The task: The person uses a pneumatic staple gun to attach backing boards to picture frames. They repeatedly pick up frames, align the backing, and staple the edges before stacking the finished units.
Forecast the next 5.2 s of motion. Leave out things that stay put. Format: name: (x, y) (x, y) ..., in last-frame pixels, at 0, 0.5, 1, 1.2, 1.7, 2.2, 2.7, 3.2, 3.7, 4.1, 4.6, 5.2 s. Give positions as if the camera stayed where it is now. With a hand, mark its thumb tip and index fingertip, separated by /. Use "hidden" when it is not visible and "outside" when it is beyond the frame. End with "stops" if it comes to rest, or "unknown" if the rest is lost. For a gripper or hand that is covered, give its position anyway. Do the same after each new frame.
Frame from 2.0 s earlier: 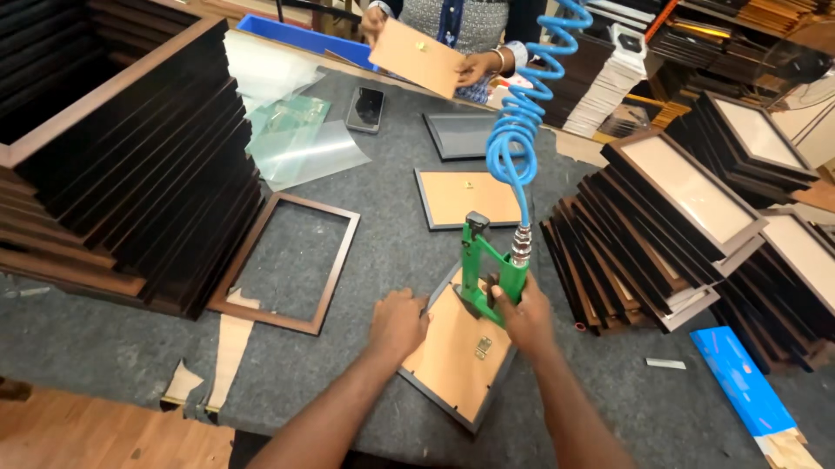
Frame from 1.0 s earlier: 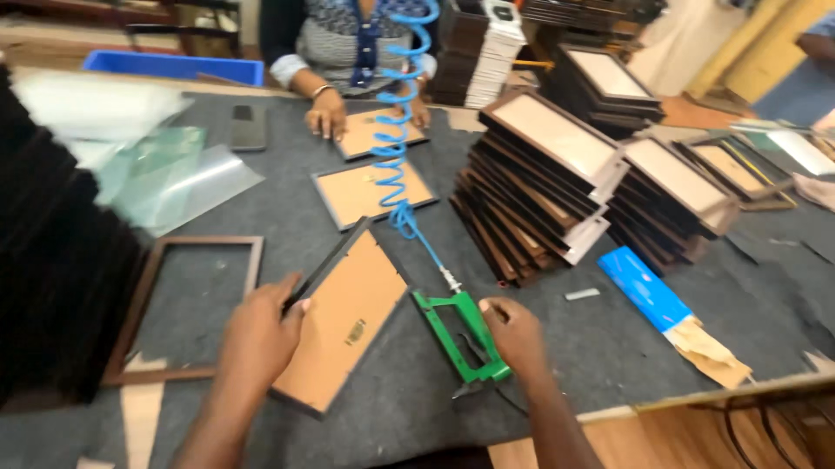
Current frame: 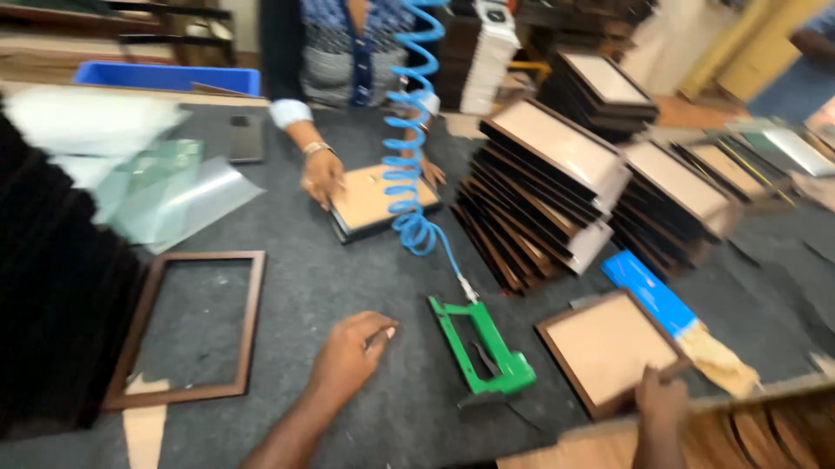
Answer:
green pneumatic staple gun: (480, 349) (438, 325) (461, 350) (436, 371) hidden outside outside (207, 387) outside (181, 462) outside (254, 383)
brown picture frame with backing: (611, 352) (588, 340) stops
brown picture frame with backing: (378, 195) (366, 198) (344, 227) (321, 290) (358, 395) (371, 402) (371, 389) (371, 382) (355, 388) (382, 376) (377, 380) (380, 374)
left hand: (391, 334)/(394, 326) (338, 225)/(322, 227) (297, 256)/(294, 269) (267, 317)/(267, 332) (305, 390)/(294, 384) (300, 392)/(305, 374) (299, 385)/(307, 367) (320, 351)/(315, 334) (320, 412)/(295, 366) (306, 372)/(304, 354) (330, 347)/(323, 329) (350, 329)/(353, 309)
right hand: (642, 358)/(650, 369) (475, 348)/(491, 332) (496, 364)/(500, 354) unknown

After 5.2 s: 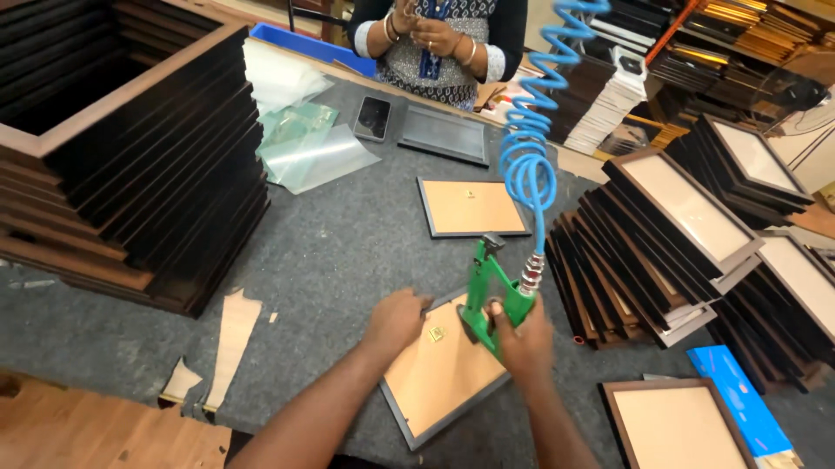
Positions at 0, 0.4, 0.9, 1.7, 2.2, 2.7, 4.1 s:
green pneumatic staple gun: (496, 300) (486, 316) (427, 313) (448, 288) (439, 278) (428, 322) (507, 310)
brown picture frame with backing: (446, 367) (430, 357) (435, 371) (435, 365) (429, 364) (426, 343) (396, 330)
left hand: (423, 318)/(430, 301) (404, 369)/(404, 326) (373, 332)/(370, 310) (388, 310)/(387, 297) (384, 313)/(387, 303) (361, 330)/(360, 309) (358, 289)/(360, 287)
right hand: (497, 308)/(513, 298) (490, 322)/(499, 310) (428, 324)/(438, 311) (446, 300)/(457, 287) (443, 293)/(459, 277) (432, 334)/(440, 321) (509, 301)/(518, 282)

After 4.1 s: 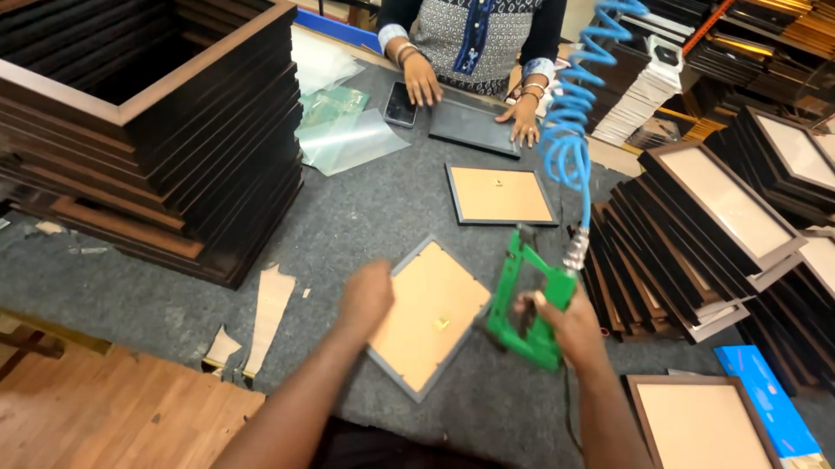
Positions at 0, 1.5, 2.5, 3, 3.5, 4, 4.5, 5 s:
green pneumatic staple gun: (532, 302) (506, 346) (506, 346) (506, 346) (504, 349) (540, 365) (461, 315) (416, 302)
brown picture frame with backing: (424, 317) (697, 391) (712, 419) (690, 405) stops
brown picture frame with backing: (501, 195) (501, 195) (501, 195) (489, 197) (383, 259) (401, 278) (441, 349) (450, 339)
left hand: (385, 277)/(387, 275) (485, 314)/(482, 284) (434, 336)/(439, 316) (420, 341)/(427, 326) (370, 295)/(328, 267) (341, 283)/(331, 277) (378, 317)/(379, 306) (371, 327)/(378, 319)
right hand: (535, 293)/(544, 275) (749, 435)/(719, 438) (721, 442)/(721, 465) (447, 238)/(456, 221) (481, 310)/(490, 298) (547, 358)/(546, 363) (470, 331)/(468, 323) (422, 317)/(431, 303)

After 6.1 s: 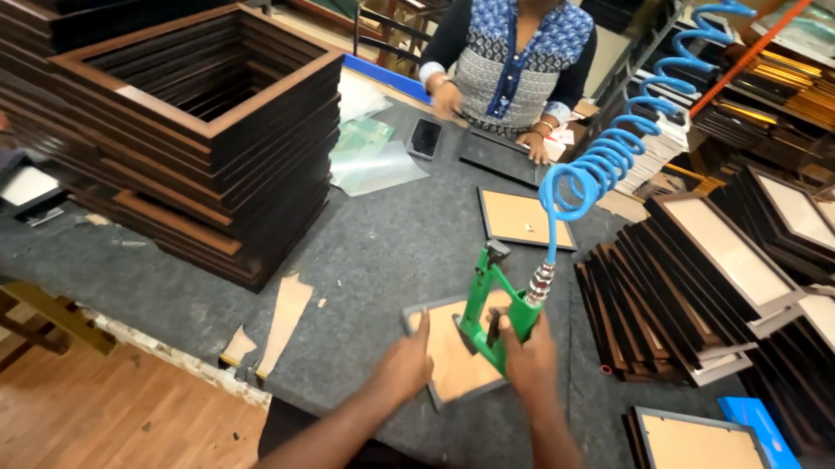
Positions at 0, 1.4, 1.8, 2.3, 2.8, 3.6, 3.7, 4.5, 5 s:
green pneumatic staple gun: (498, 310) (504, 279) (521, 312) (455, 330) (486, 309) (488, 332) (481, 335) (509, 290) (512, 296)
brown picture frame with backing: (463, 348) (466, 346) (468, 354) (481, 370) (478, 373) (470, 352) (471, 355) (472, 352) (459, 345)
left hand: (415, 346)/(413, 305) (422, 329)/(417, 317) (433, 379)/(438, 335) (406, 352)/(410, 340) (412, 343)/(411, 326) (411, 354)/(410, 323) (403, 342)/(401, 320) (414, 347)/(415, 331) (401, 332)/(398, 325)
right hand: (501, 319)/(509, 306) (511, 287)/(523, 277) (527, 316)/(534, 307) (464, 336)/(469, 324) (487, 315)/(497, 302) (497, 337)/(501, 327) (488, 344)/(493, 334) (511, 300)/(520, 290) (521, 305)/(532, 293)

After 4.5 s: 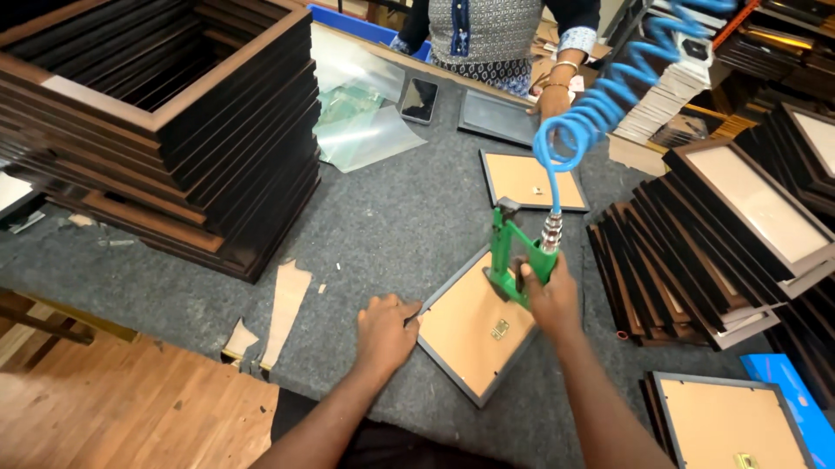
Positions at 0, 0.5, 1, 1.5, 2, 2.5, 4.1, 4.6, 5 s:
green pneumatic staple gun: (518, 258) (521, 263) (540, 346) (544, 391) (544, 391) hidden (527, 341) (506, 332) (484, 322)
brown picture frame with backing: (480, 323) (467, 316) (398, 314) (494, 322) (635, 389) (604, 395) (713, 389) stops
brown picture frame with backing: (500, 119) (500, 119) (500, 119) (500, 119) (500, 119) (500, 119) (522, 169) (509, 179) (452, 286)
left hand: (420, 320)/(420, 304) (406, 306)/(404, 298) (332, 282)/(338, 272) (409, 304)/(411, 289) (503, 360)/(512, 342) (534, 295)/(552, 271) (487, 194)/(474, 193) (460, 197)/(461, 203) (381, 279)/(385, 285)
right hand: (520, 269)/(530, 257) (531, 274)/(542, 259) (548, 330)/(546, 332) (556, 348)/(543, 352) (722, 433)/(693, 414) (678, 404)/(643, 368) (534, 361)/(553, 359) unknown

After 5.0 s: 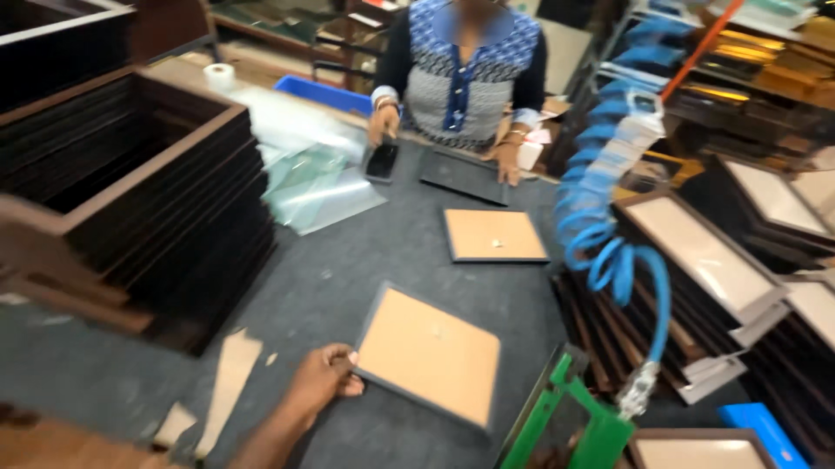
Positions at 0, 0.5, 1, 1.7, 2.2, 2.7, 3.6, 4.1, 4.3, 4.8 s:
green pneumatic staple gun: (455, 400) (403, 390) (382, 381) (427, 341) (399, 381) (438, 342) (438, 357) (401, 357) (431, 346) (446, 335)
brown picture frame with backing: (428, 354) (412, 444) (418, 433) (407, 409) (408, 406) (408, 394) (420, 416) (428, 422) (432, 421) (433, 409)
left hand: (355, 348)/(361, 354) (355, 390)/(356, 378) (349, 389)/(359, 375) (363, 382)/(362, 349) (352, 384)/(354, 371) (378, 364)/(376, 348) (383, 394)/(384, 354) (372, 369)/(379, 359) (381, 363)/(382, 356) (385, 363)/(390, 351)

